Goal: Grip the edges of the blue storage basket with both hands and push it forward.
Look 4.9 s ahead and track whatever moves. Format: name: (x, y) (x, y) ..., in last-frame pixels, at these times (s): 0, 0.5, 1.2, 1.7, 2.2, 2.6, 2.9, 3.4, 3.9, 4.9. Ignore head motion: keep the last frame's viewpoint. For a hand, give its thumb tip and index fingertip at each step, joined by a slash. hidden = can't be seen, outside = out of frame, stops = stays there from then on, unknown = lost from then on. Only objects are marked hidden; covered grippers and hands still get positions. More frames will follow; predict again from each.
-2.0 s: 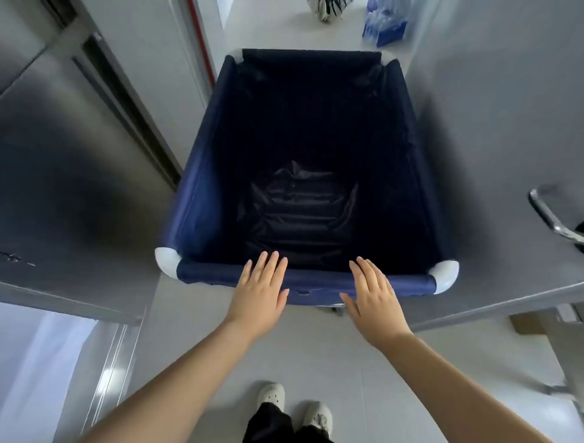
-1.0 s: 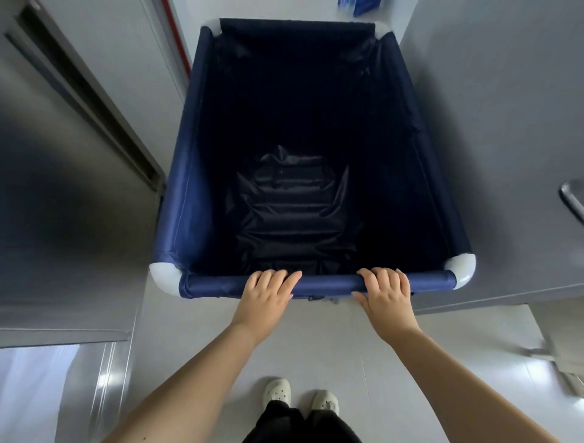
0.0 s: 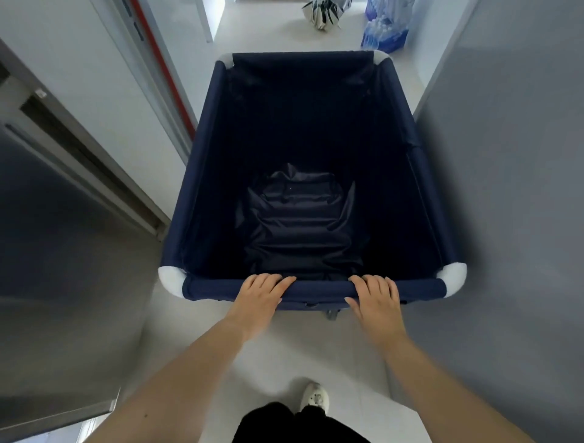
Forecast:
navy blue fabric storage cart: (307, 175) (298, 111) (300, 45) (309, 13) outside outside outside outside outside outside
left hand: (278, 300)/(288, 277) (288, 224)/(292, 204) (299, 131)/(298, 125) (313, 86)/(311, 80) (318, 52)/(315, 44) (322, 33)/(319, 24) (338, 20)/(333, 11) (372, 10)/outside (351, 11)/(357, 6) (321, 9)/(328, 1)
right hand: (350, 301)/(356, 283) (342, 218)/(349, 206) (337, 129)/(340, 127) (344, 83)/(347, 82) (343, 40)/(347, 43) (345, 20)/(348, 21) (356, 7)/(358, 8) outside (365, 1)/(371, 2) (361, 9)/(368, 10)

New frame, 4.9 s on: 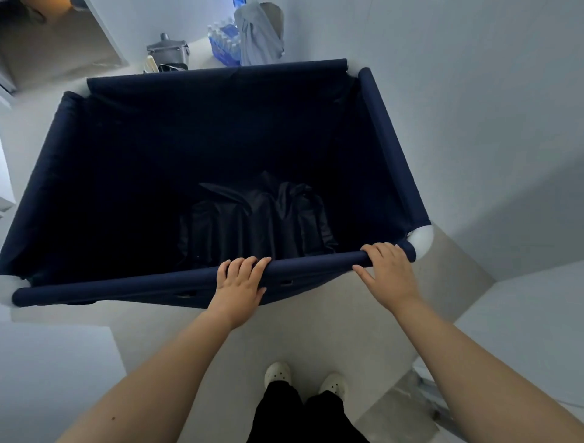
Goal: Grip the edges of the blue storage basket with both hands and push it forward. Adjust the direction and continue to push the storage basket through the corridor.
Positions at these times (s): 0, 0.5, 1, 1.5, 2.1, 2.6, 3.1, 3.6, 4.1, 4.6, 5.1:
navy blue fabric storage cart: (224, 178) (276, 178) (340, 193) (387, 210) (368, 200) (344, 195) (315, 194) (293, 158) (306, 144) (283, 117) (206, 107)
left hand: (263, 285)/(264, 255) (315, 290)/(319, 260) (385, 306)/(395, 274) (434, 339)/(459, 308) (323, 309)/(347, 277) (215, 286)/(240, 256) (200, 268)/(234, 256) (194, 199)/(219, 196) (220, 147)/(238, 143) (210, 126)/(224, 124) (154, 118)/(160, 118)
right hand: (355, 265)/(364, 249) (412, 275)/(420, 259) (489, 300)/(497, 285) (561, 355)/(569, 334) (391, 321)/(404, 290) (249, 290)/(262, 267) (245, 292)/(258, 265) (193, 238)/(207, 233) (199, 196)/(215, 197) (193, 170)/(207, 178) (125, 163)/(137, 169)

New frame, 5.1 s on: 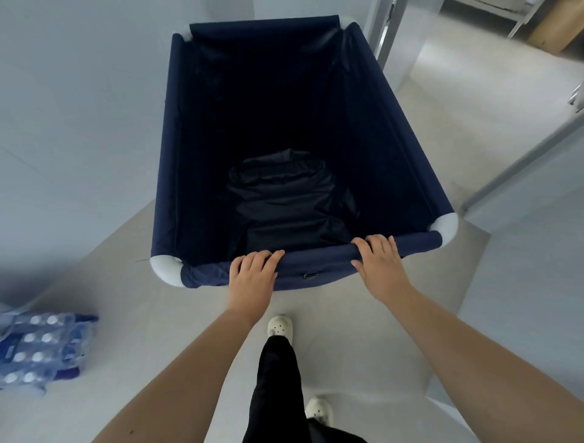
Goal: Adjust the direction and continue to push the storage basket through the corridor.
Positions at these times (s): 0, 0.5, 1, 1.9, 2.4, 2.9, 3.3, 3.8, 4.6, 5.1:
navy blue fabric storage cart: (287, 151) (302, 228) (308, 219) (297, 89) (290, 71) (297, 102) (304, 162) (284, 208) (226, 142) (220, 87)
left hand: (273, 274)/(277, 252) (290, 382)/(296, 355) (281, 366)/(287, 341) (260, 198)/(267, 180) (256, 171)/(260, 162) (247, 200)/(255, 183) (237, 271)/(245, 253) (257, 349)/(258, 325) (226, 254)/(226, 238) (195, 182)/(199, 177)
right hand: (354, 260)/(356, 241) (387, 363)/(387, 336) (378, 355)/(381, 330) (334, 193)/(338, 179) (325, 177)/(329, 164) (327, 197)/(326, 183) (328, 275)/(323, 257) (357, 327)/(344, 308) (308, 224)/(298, 212) (270, 180)/(267, 168)

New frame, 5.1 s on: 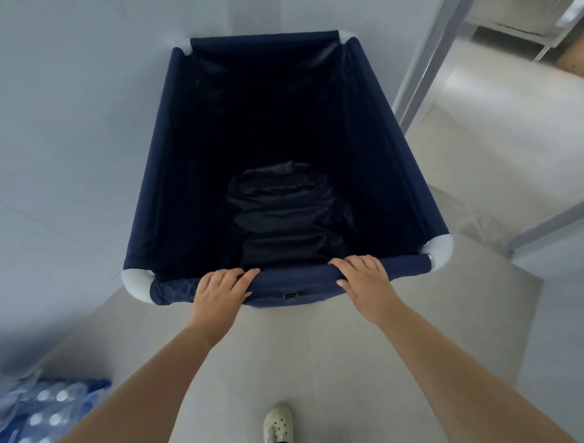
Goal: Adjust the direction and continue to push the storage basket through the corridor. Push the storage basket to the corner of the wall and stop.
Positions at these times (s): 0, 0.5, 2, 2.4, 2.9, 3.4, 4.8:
navy blue fabric storage cart: (278, 164) (304, 151) (308, 121) (317, 116) (363, 117) (363, 118) (398, 96)
left hand: (249, 284)/(249, 271) (224, 238)/(232, 220) (244, 200)/(248, 181) (341, 208)/(344, 193) (447, 192)/(430, 169) (456, 167)/(438, 151) (450, 176)/(432, 174)
right hand: (339, 276)/(333, 259) (313, 255)/(309, 234) (308, 235)/(314, 208) (380, 228)/(384, 209) (491, 188)/(484, 167) (477, 147)/(464, 132) (451, 150)/(434, 144)

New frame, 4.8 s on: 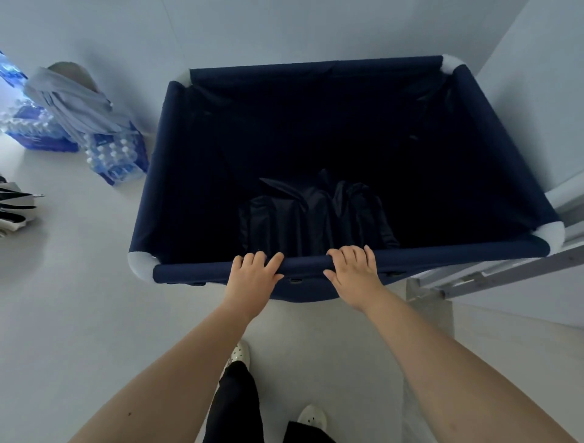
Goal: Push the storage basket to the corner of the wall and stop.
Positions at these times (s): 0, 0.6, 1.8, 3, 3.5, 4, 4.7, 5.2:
navy blue fabric storage cart: (333, 169) (244, 155) (131, 157) (315, 133) (317, 119) (293, 103) (204, 96) (184, 93)
left hand: (278, 272)/(275, 253) (222, 261)/(217, 249) (161, 251)/(153, 232) (310, 208)/(307, 190) (276, 180)/(272, 167) (257, 168)/(258, 155) (165, 154)/(169, 148) (152, 149)/(156, 145)
right hand: (326, 268)/(331, 249) (265, 250)/(271, 233) (190, 226)/(206, 210) (341, 199)/(355, 190) (305, 180)/(321, 177) (287, 170)/(304, 165) (196, 159)/(211, 154) (180, 149)/(198, 151)

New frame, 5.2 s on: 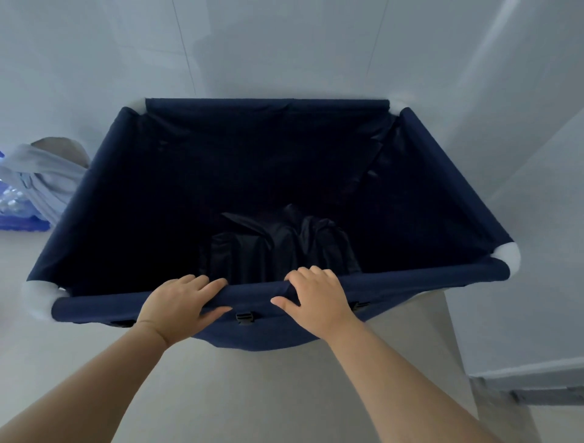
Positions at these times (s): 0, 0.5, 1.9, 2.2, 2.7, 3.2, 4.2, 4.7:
navy blue fabric storage cart: (272, 210) (330, 212) (475, 205) (473, 204) (484, 199) (490, 191) (505, 189) (505, 190)
left hand: (230, 299)/(221, 279) (289, 299)/(274, 279) (429, 274)/(413, 255) (429, 273)/(412, 256) (431, 272)/(411, 249) (523, 304)/(509, 265) (538, 294)/(518, 267) (533, 293)/(517, 271)
right hand: (273, 294)/(289, 288) (331, 294)/(343, 290) (473, 279)/(478, 272) (513, 286)/(518, 271) (524, 288)/(520, 270) outside outside outside

